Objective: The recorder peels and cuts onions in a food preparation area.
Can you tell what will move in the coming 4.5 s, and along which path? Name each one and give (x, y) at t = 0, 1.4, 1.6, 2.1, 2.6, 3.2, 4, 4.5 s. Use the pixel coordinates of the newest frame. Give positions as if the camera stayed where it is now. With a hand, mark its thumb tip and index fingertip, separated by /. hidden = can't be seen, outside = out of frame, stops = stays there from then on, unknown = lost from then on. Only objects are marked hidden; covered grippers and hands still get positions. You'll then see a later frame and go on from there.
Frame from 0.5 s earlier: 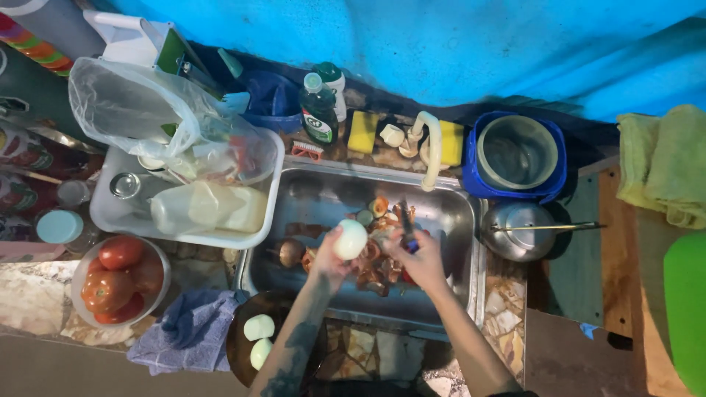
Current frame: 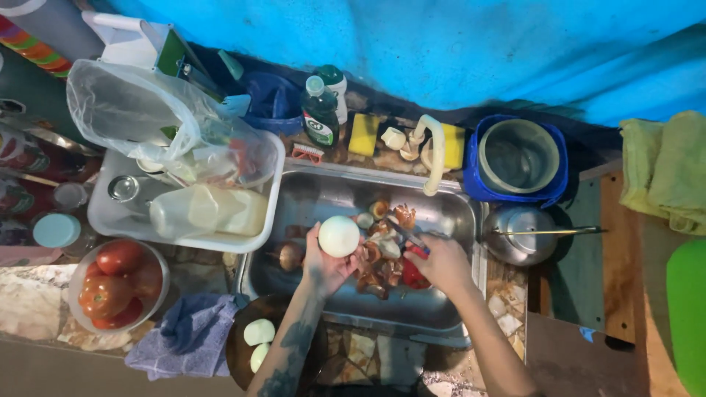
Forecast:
peeled white onion: (339, 236) (335, 209) (341, 204) (388, 203) (388, 210) stops
blue-handled knife: (409, 239) hidden hidden (411, 203) (399, 183) (415, 237) (415, 227) (416, 212)
left hand: (316, 223)/(353, 222) (314, 203)/(335, 198) (321, 198)/(343, 195) (369, 193)/(396, 202) (382, 197)/(384, 198) (383, 199)/(385, 188) (393, 227)/(380, 198) (397, 231)/(381, 189)
right hand: (406, 254)/(414, 244) (373, 142)/(390, 130) (378, 137)/(389, 131) (390, 206)/(390, 191) (402, 197)/(397, 199) (393, 193)/(386, 207) (385, 201)/(386, 208) (398, 201)/(397, 195)

